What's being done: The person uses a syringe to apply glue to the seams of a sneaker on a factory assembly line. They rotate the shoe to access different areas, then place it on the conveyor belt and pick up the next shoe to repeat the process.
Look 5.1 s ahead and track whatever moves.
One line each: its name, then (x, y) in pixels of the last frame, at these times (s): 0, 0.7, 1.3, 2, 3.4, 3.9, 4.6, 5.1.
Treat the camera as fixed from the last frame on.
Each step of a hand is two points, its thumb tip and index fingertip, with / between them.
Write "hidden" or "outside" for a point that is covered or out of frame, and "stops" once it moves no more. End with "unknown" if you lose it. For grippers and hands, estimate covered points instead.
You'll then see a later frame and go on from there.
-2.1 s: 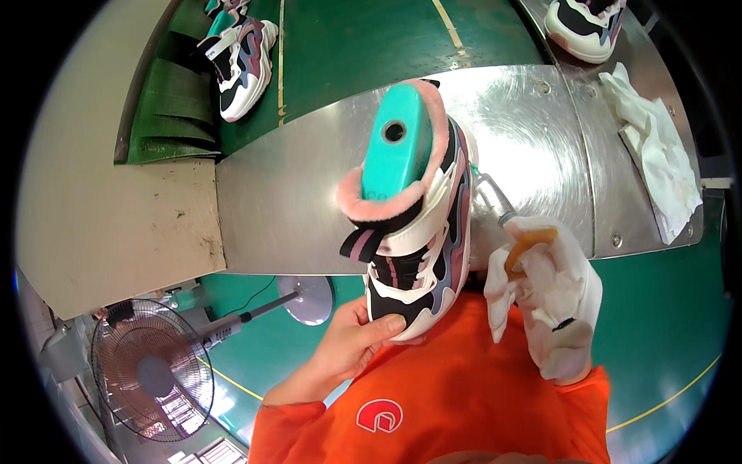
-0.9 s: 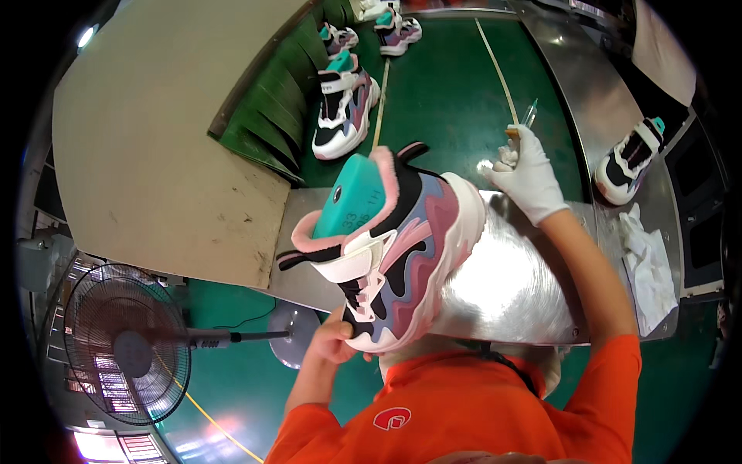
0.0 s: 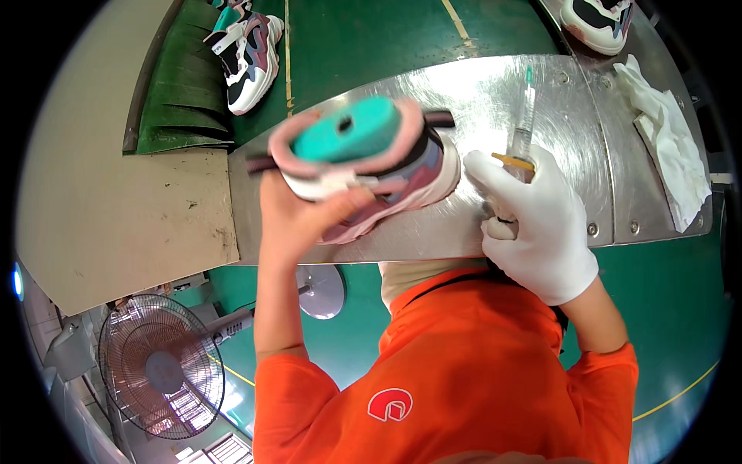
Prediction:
white, pink and black sneaker on a teal last: (365, 172) (364, 146) (357, 140) (355, 133) (361, 157) (418, 165) (423, 158) (419, 170)
clear glue syringe with a green tip: (522, 137) (490, 103) (485, 98) (474, 88) (602, 72) (656, 216) (555, 184) (627, 138)
left hand: (365, 192)/(312, 120) (356, 124)/(331, 88) (352, 110)/(326, 77) (346, 99)/(340, 88) (356, 143)/(322, 100) (432, 150)/(373, 99) (429, 148)/(369, 97) (432, 195)/(362, 134)
right hand: (515, 223)/(481, 165) (488, 191)/(452, 131) (484, 190)/(448, 133) (478, 178)/(440, 125) (551, 164)/(574, 102) (623, 261)/(641, 202) (587, 294)/(548, 199) (624, 253)/(618, 140)

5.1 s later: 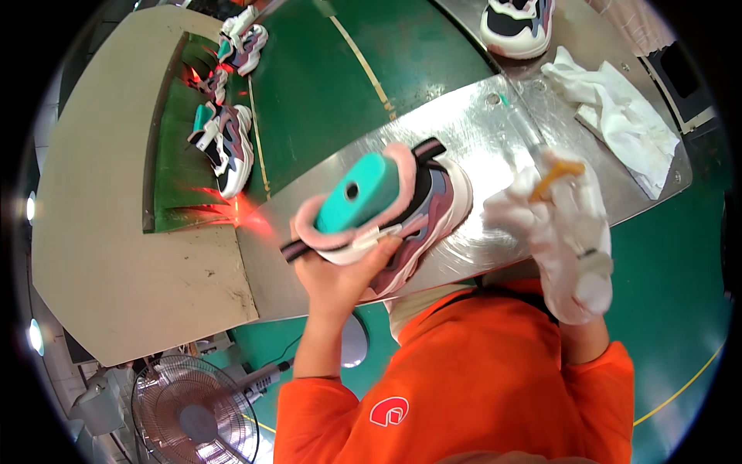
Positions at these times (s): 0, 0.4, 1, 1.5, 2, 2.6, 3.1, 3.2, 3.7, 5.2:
white, pink and black sneaker on a teal last: (385, 220) (355, 184) (319, 72) (318, 80) stops
white, pink and black sneaker on a teal last: (517, 23) (517, 23) (517, 23) outside outside (423, 213) (399, 217) (395, 216) (409, 216) (431, 211)
clear glue syringe with a green tip: (533, 145) (495, 113) (610, 163) (607, 153) (614, 141) (608, 185) (419, 173) (414, 173) (399, 170) (524, 156)
left hand: (394, 241)/(331, 203) (368, 196)/(296, 171) (312, 55)/(282, 62) outside (388, 22)/outside (423, 271)/(396, 237) (403, 270)/(408, 258) (404, 269)/(410, 260) (411, 268)/(411, 263) (403, 257)/(408, 249)
right hand: (548, 249)/(534, 148) (490, 222)/(502, 105) (561, 208)/(607, 153) (558, 213)/(593, 152) (575, 196)/(618, 127) (624, 222)/(602, 183) (491, 94)/(446, 155) (477, 76)/(444, 160) (497, 128)/(440, 158) unknown

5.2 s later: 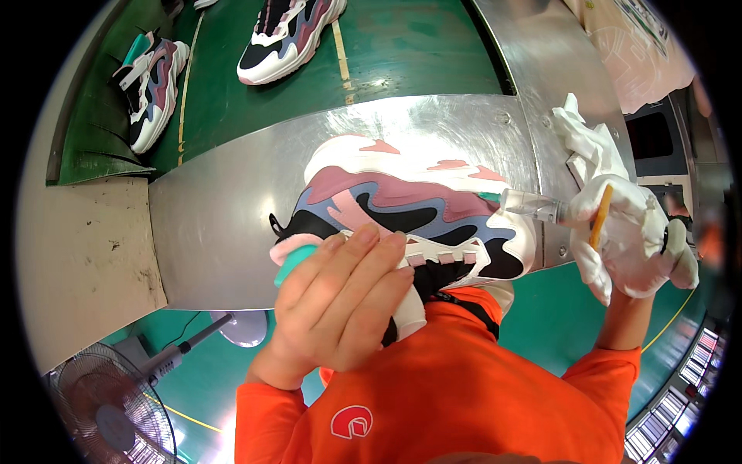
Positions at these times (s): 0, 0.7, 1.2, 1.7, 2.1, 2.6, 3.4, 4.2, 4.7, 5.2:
white, pink and black sneaker on a teal last: (400, 220) (418, 222) (420, 232) (434, 233) (440, 228) (448, 229) (488, 190) (470, 157) (464, 151) (481, 165)
clear glue syringe with a green tip: (545, 209) (570, 223) (572, 231) (573, 244) (574, 253) (587, 263) (554, 238) (547, 227) (550, 227) (567, 234)
left hand: (384, 282)/(393, 273) (379, 273)/(386, 264) (406, 291)/(408, 283) (420, 286)/(423, 289) (430, 282)/(425, 285) (437, 284)/(429, 280) (444, 228)/(459, 179) (463, 150)/(426, 91) (464, 141)/(419, 85) (469, 171)/(434, 107)
right hand: (709, 227)/(567, 205) (687, 268)/(578, 217) (659, 296)/(601, 247) (631, 308)/(584, 256) (625, 321)/(588, 279) (634, 326)/(598, 298) (547, 371)/(561, 314) (523, 351)/(548, 248) (522, 346)/(552, 245) (539, 345)/(563, 250)

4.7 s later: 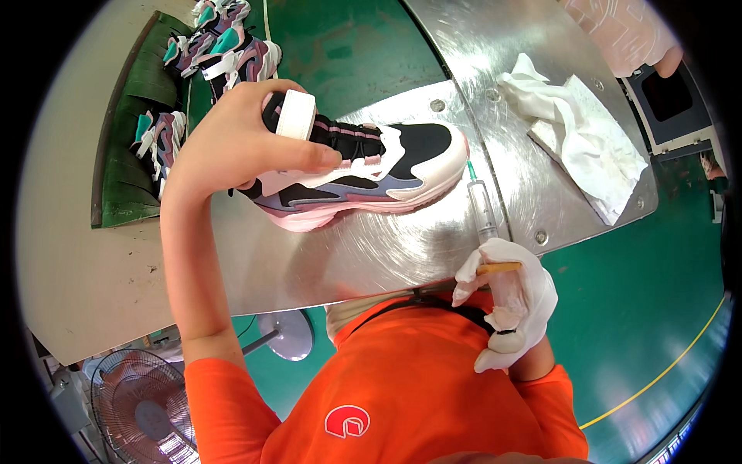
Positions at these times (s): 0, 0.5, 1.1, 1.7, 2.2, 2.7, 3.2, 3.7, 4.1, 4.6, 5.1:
white, pink and black sneaker on a teal last: (348, 165) (364, 174) (340, 186) (300, 291) (311, 284) (305, 247) (319, 193) (321, 197) (329, 200) (340, 199) (338, 198)
clear glue syringe with a green tip: (486, 223) (518, 228) (563, 200) (554, 228) (481, 245) (383, 167) (347, 134) (402, 164) (425, 189) (456, 213) (478, 207)
left hand: (323, 160)/(299, 120) (335, 186)/(309, 136) (439, 175)/(435, 144) (256, 232)/(261, 134) (291, 216)/(309, 117) (235, 191)/(245, 104) (224, 143)/(244, 107) (233, 141)/(254, 111) (235, 141)/(253, 114) (234, 139)/(255, 120) (236, 141)/(261, 138)
right hand: (467, 366)/(480, 245) (490, 366)/(512, 248) (513, 257)/(562, 186) (612, 396)/(578, 231) (649, 460)/(535, 246) (605, 321)/(463, 177) (453, 150)/(401, 146) (517, 177)/(439, 169) (567, 220)/(475, 189) (589, 263)/(497, 213) (570, 262)/(494, 224)

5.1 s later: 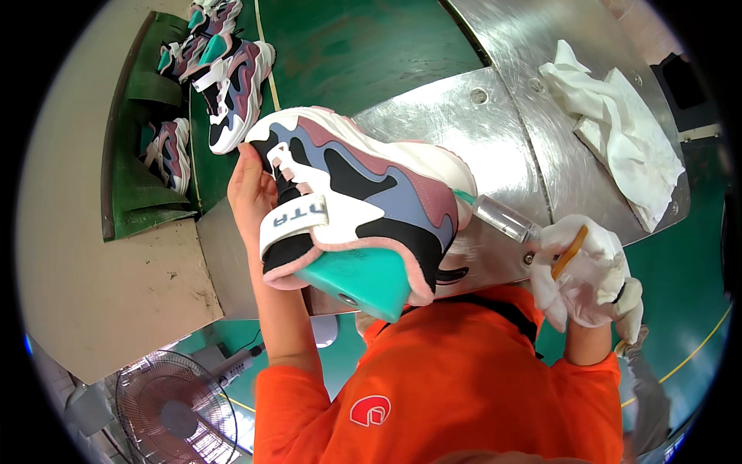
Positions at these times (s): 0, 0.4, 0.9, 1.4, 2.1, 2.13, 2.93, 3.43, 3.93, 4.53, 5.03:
white, pink and black sneaker on a teal last: (359, 203) (357, 196) (339, 194) (353, 217) (370, 223) (370, 224) (403, 223) (398, 214) (377, 202) (381, 199) (385, 200)
clear glue syringe with a green tip: (516, 225) (519, 221) (504, 210) (495, 208) (497, 209) (497, 210) (501, 226) (542, 234) (556, 170) (514, 154) (514, 148)
left hand: (244, 150)/(271, 143) (247, 147)/(283, 145) (279, 205)/(267, 174) (291, 275)/(302, 257) (319, 297)/(340, 288) (321, 299)/(343, 290) (392, 328)/(395, 310) (359, 305)/(354, 275) (344, 206)/(316, 136) (354, 217)/(316, 139) (360, 215)/(324, 135)
right hand: (608, 294)/(530, 240) (600, 309)/(546, 253) (579, 315)/(529, 244) (564, 333)/(515, 246) (580, 315)/(499, 236) (583, 310)/(499, 237) (520, 382)/(503, 242) (535, 373)/(545, 235) (532, 256)/(533, 188) (515, 234)/(483, 177) (526, 231)/(490, 184)

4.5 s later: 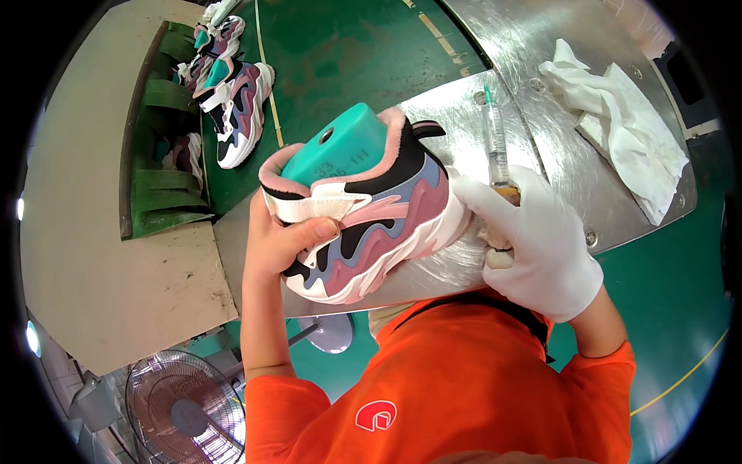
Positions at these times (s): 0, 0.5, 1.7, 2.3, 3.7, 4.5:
white, pink and black sneaker on a teal last: (365, 209) (370, 209) (404, 231) (404, 230) (414, 225) (375, 205)
clear glue syringe with a green tip: (497, 157) (497, 150) (528, 230) (520, 231) (552, 175) (623, 179)
left hand: (335, 227)/(306, 154) (341, 225)/(313, 149) (395, 256)/(338, 187) (404, 253)/(344, 185) (403, 240)/(345, 176) (364, 266)/(291, 218)
right hand: (503, 241)/(463, 183) (516, 238)/(471, 190) (568, 330)/(541, 243) (547, 336)/(526, 254) (509, 287)/(544, 194) (545, 324)/(612, 188)

